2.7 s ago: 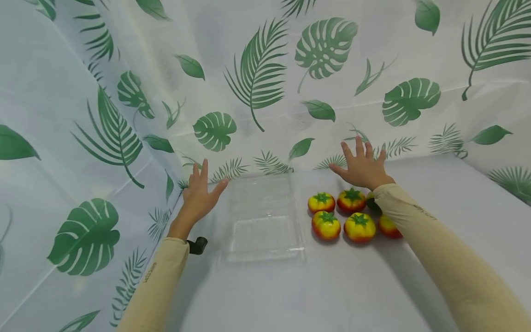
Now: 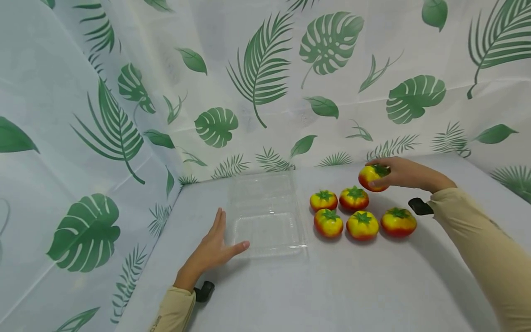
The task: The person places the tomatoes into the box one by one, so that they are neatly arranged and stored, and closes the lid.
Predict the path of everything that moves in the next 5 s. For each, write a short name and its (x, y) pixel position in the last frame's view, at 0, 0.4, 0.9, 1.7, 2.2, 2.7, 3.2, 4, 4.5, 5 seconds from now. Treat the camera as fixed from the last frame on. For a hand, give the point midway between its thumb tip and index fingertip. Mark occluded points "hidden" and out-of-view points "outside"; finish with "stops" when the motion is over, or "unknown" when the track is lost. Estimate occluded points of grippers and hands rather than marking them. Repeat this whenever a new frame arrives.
red and yellow tomato: (374, 177) (351, 174) (310, 178) (260, 195) (244, 208) (241, 216) (240, 215) (243, 233) stops
right hand: (375, 177) (351, 175) (313, 178) (266, 193) (250, 206) (246, 213) (247, 211) (251, 208) (250, 212) (253, 222)

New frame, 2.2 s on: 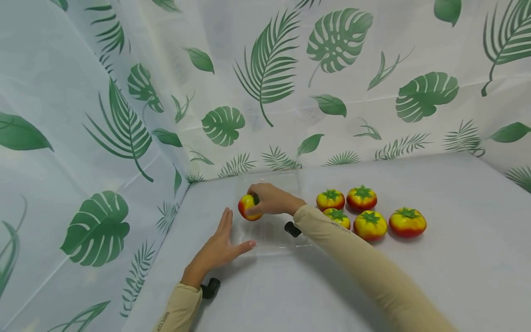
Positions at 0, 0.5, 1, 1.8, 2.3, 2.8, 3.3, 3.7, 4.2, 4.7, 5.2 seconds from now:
red and yellow tomato: (251, 207) (247, 214) (247, 214) (249, 232) (249, 232) (249, 232) (250, 233) (251, 231) (254, 223) (256, 214) (250, 215)
right hand: (257, 205) (253, 212) (253, 209) (257, 207) (257, 210) (259, 221) (261, 233) (262, 231) (263, 219) (258, 211) (251, 213)

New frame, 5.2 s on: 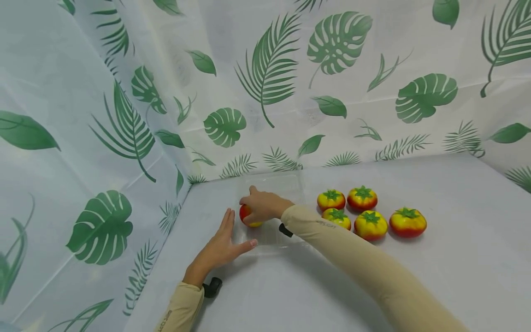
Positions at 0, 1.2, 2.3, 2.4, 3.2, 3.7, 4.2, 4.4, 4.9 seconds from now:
right hand: (253, 213) (251, 210) (271, 197) (274, 196) (319, 193) (365, 200) (398, 212) (399, 216) (403, 229)

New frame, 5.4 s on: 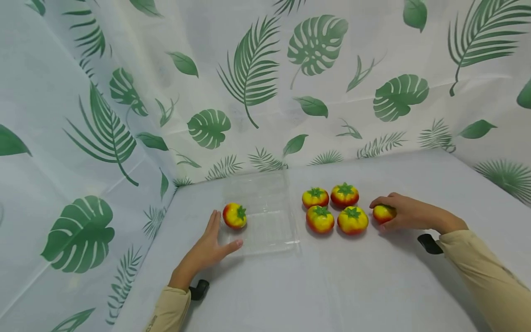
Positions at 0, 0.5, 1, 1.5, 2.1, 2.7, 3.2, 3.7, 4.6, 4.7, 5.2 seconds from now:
red and yellow tomato: (386, 213) (386, 206) (377, 189) (362, 179) (325, 177) (283, 187) (259, 201) (244, 217) (231, 228) stops
right hand: (382, 219) (382, 212) (372, 194) (363, 180) (326, 178) (285, 187) (261, 202) (248, 218) (237, 227) stops

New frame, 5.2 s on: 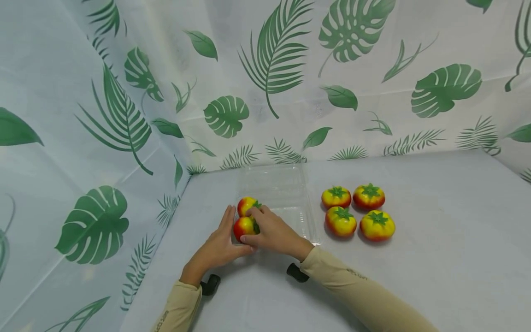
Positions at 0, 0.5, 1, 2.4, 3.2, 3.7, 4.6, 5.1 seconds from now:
right hand: (252, 228) (254, 229) (254, 228) (272, 206) (345, 174) (365, 187) (371, 193) (377, 191)

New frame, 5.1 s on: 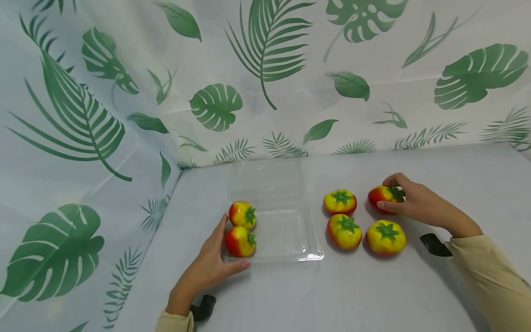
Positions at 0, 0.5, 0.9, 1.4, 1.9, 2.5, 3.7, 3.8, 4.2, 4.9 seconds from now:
red and yellow tomato: (385, 199) (393, 189) (382, 177) (330, 181) (280, 192) (273, 205) (269, 212) stops
right hand: (388, 196) (399, 182) (384, 168) (334, 174) (285, 186) (276, 202) (270, 208) (270, 208) (271, 204) (272, 200)

